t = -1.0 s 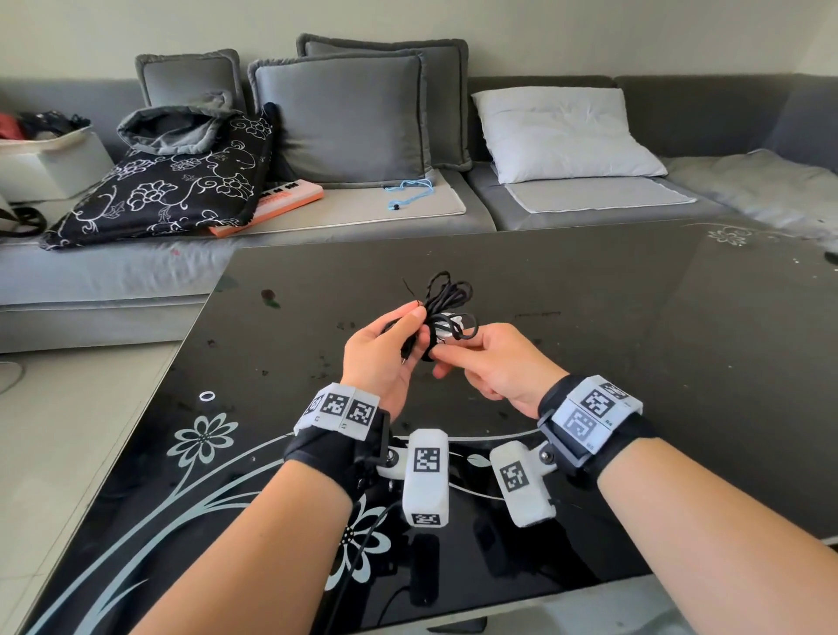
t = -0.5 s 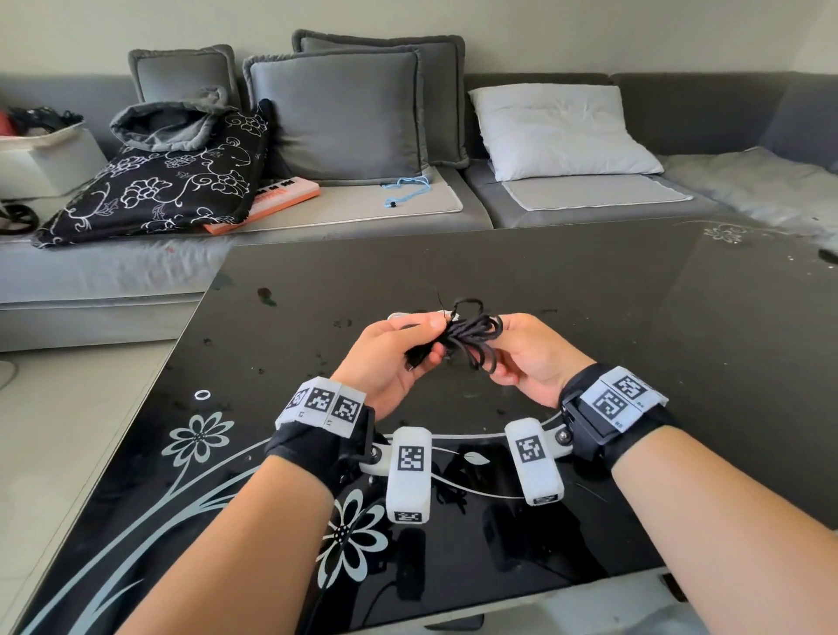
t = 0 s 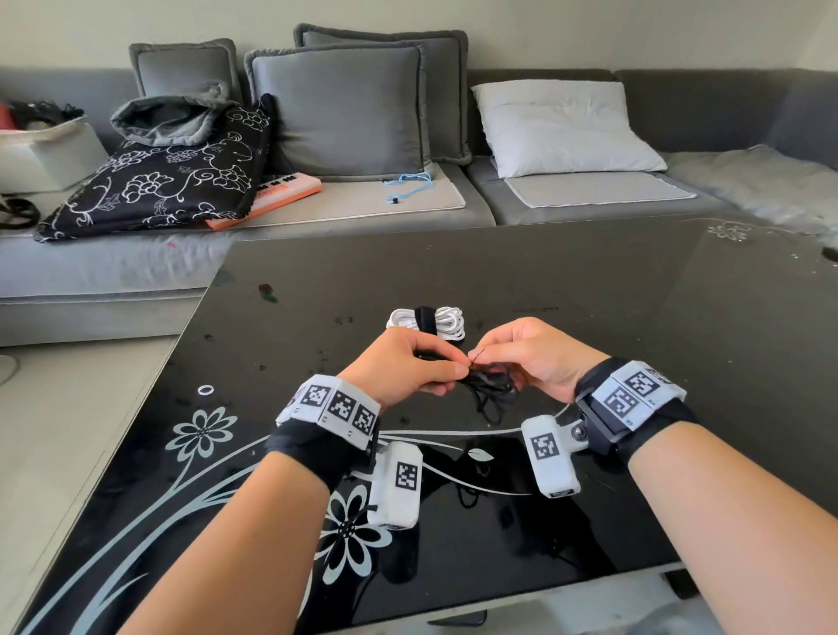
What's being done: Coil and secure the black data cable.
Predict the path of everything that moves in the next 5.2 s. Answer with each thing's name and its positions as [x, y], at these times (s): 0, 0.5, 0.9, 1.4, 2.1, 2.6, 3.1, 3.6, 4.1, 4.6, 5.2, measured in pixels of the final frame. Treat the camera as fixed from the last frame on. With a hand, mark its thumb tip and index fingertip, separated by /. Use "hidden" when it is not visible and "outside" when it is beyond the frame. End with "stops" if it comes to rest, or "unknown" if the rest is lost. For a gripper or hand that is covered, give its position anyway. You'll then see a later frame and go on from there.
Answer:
coiled black data cable: [469, 374] [465, 369] [463, 363] [462, 360] [464, 374] [450, 341] [449, 345] [462, 355] [463, 356] [452, 336] [433, 334]
left hand: [461, 370]/[466, 367] [457, 363]/[460, 358] [457, 355]/[453, 349] [450, 357]/[425, 342] [462, 371]/[433, 351] [443, 334]/[446, 309] [440, 336]/[439, 312] [453, 348]/[445, 304] [454, 348]/[451, 325] [428, 320]/[436, 311] [414, 341]/[410, 322]
right hand: [466, 359]/[470, 365] [457, 351]/[461, 357] [457, 344]/[467, 349] [465, 351]/[457, 341] [461, 358]/[467, 354] [452, 352]/[453, 323] [458, 332]/[443, 325] [460, 332]/[451, 334] [453, 332]/[453, 340] [449, 323]/[445, 309] [459, 337]/[443, 318]

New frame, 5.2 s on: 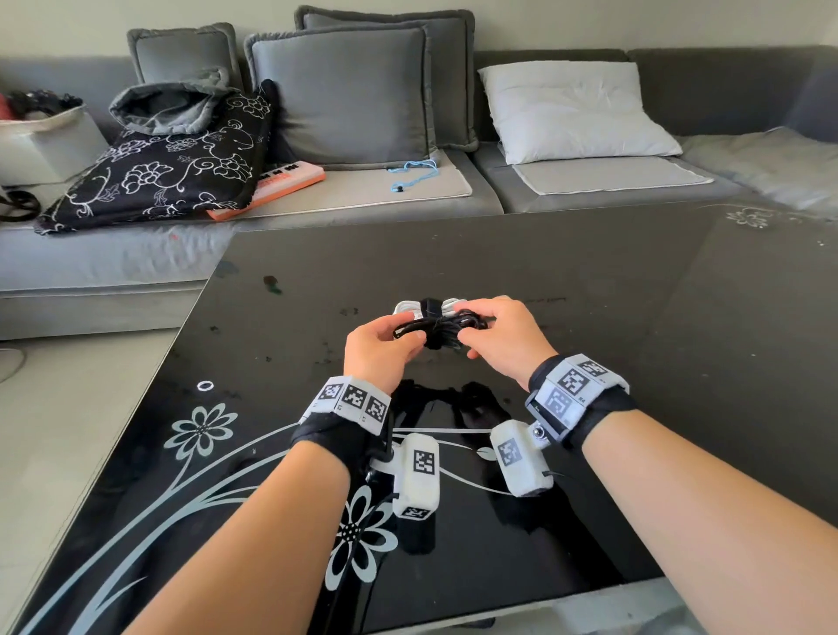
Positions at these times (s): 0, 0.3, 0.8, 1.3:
left hand: [419, 335]/[416, 315] [409, 336]/[409, 321] [401, 345]/[400, 330] [392, 341]/[395, 331]
right hand: [466, 331]/[451, 310] [460, 332]/[466, 316] [465, 336]/[471, 318] [471, 340]/[474, 323]

